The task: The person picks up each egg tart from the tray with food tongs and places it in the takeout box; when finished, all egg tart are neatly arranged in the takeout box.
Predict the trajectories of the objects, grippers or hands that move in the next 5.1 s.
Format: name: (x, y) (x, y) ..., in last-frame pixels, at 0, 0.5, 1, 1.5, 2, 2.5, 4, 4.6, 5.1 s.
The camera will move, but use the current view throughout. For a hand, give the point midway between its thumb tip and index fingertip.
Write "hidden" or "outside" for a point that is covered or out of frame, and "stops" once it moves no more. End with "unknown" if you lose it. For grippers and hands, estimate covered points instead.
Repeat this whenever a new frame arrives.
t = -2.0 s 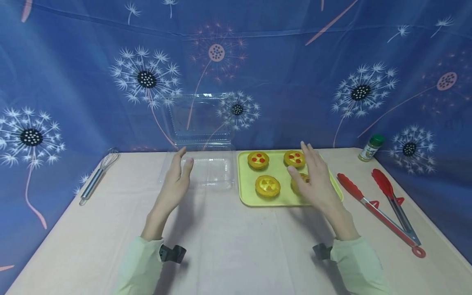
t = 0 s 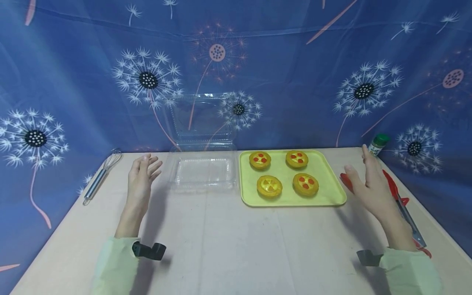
red and steel food tongs: (400, 208) (400, 208) (400, 208) (400, 208) (400, 208) (381, 204) (388, 198) (361, 176) (332, 171)
left hand: (150, 155) (155, 164) (161, 172) (165, 174) stops
right hand: (364, 155) (378, 164) (388, 171) (395, 177) (404, 188) (399, 219) (416, 206) (388, 182) (352, 186)

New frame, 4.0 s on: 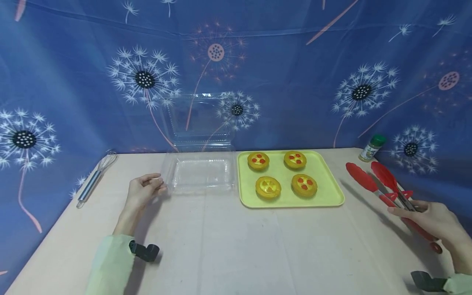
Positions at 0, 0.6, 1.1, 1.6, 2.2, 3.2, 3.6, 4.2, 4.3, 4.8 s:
red and steel food tongs: (395, 201) (373, 179) (343, 174) (333, 169) (328, 166) (318, 162) (308, 162) (283, 165) (279, 165) (257, 167)
egg tart with red topping: (295, 161) (295, 161) (295, 161) (295, 161) (295, 160) (288, 152) (275, 150) (252, 155) (248, 154) (227, 159)
right hand: (413, 206) (386, 182) (351, 186) (339, 182) (334, 179) (327, 169) (315, 167) (294, 171) (291, 170) (268, 174)

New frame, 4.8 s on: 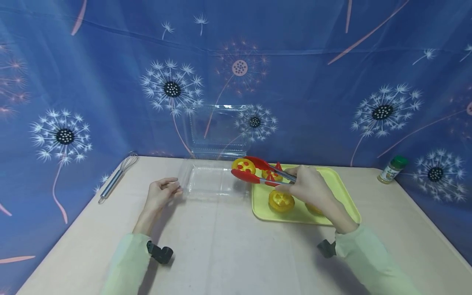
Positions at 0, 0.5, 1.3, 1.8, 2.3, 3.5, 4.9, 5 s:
red and steel food tongs: (276, 176) (257, 177) (234, 180) (226, 180) (224, 179) (247, 172) (334, 190) (338, 192)
egg tart with red topping: (243, 168) (227, 173) (206, 179) (199, 181) stops
right hand: (283, 185) (265, 190) (241, 191) (235, 190) (234, 189) (254, 176) (345, 194) (348, 196)

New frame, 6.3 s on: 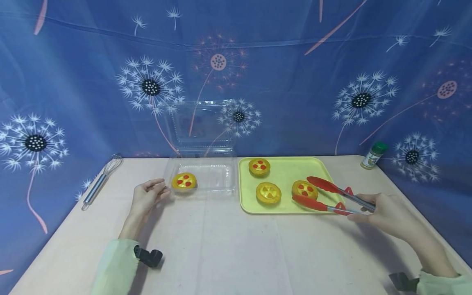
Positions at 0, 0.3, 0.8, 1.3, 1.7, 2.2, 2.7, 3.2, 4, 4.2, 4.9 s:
red and steel food tongs: (345, 203) (343, 205) (342, 204) (336, 190) (317, 177) (283, 174) (251, 170) (236, 169) (227, 169) (227, 169) (231, 168)
egg tart with red topping: (305, 192) (305, 192) (304, 191) (298, 175) (280, 165) (248, 163) (219, 164) (209, 166) (201, 168) stops
right hand: (358, 208) (356, 209) (354, 210) (347, 195) (329, 181) (293, 177) (260, 175) (245, 178) (237, 177) (237, 179) (238, 171)

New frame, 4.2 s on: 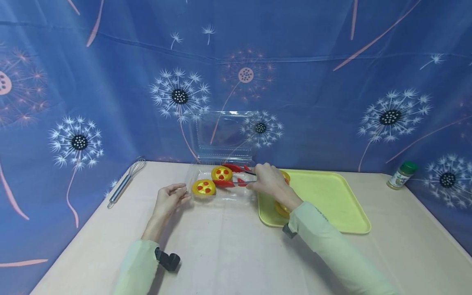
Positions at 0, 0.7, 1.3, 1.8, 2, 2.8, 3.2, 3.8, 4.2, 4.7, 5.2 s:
red and steel food tongs: (247, 177) (251, 177) (263, 176) (283, 180) (290, 183) (308, 185) (311, 185) (308, 184) (307, 185) (305, 178) (285, 176)
egg tart with red topping: (284, 176) (284, 176) (284, 176) (284, 176) (284, 176) (284, 176) (284, 176) (284, 176) (280, 178) (275, 168) (253, 168)
right hand: (257, 188) (257, 180) (271, 179) (291, 184) (299, 187) (318, 191) (321, 196) (319, 196) (318, 197) (315, 182) (295, 180)

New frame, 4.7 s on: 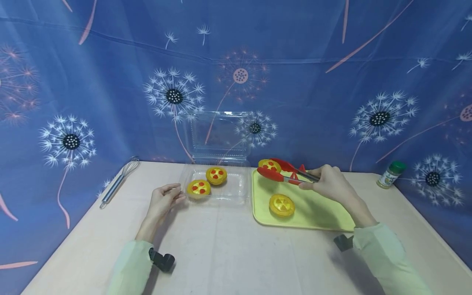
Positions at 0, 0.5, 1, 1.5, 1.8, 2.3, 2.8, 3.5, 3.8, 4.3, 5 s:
red and steel food tongs: (299, 177) (279, 175) (259, 178) (255, 180) (253, 179) (248, 179) (249, 179) (251, 176) (251, 176) (254, 175) (274, 177)
egg tart with red topping: (269, 167) (247, 167) (232, 175) (232, 180) (232, 179) (227, 180) (229, 180) (231, 175) stops
right hand: (308, 182) (288, 180) (268, 183) (268, 191) (265, 190) (259, 190) (261, 189) (263, 184) (263, 185) (263, 184) (283, 181)

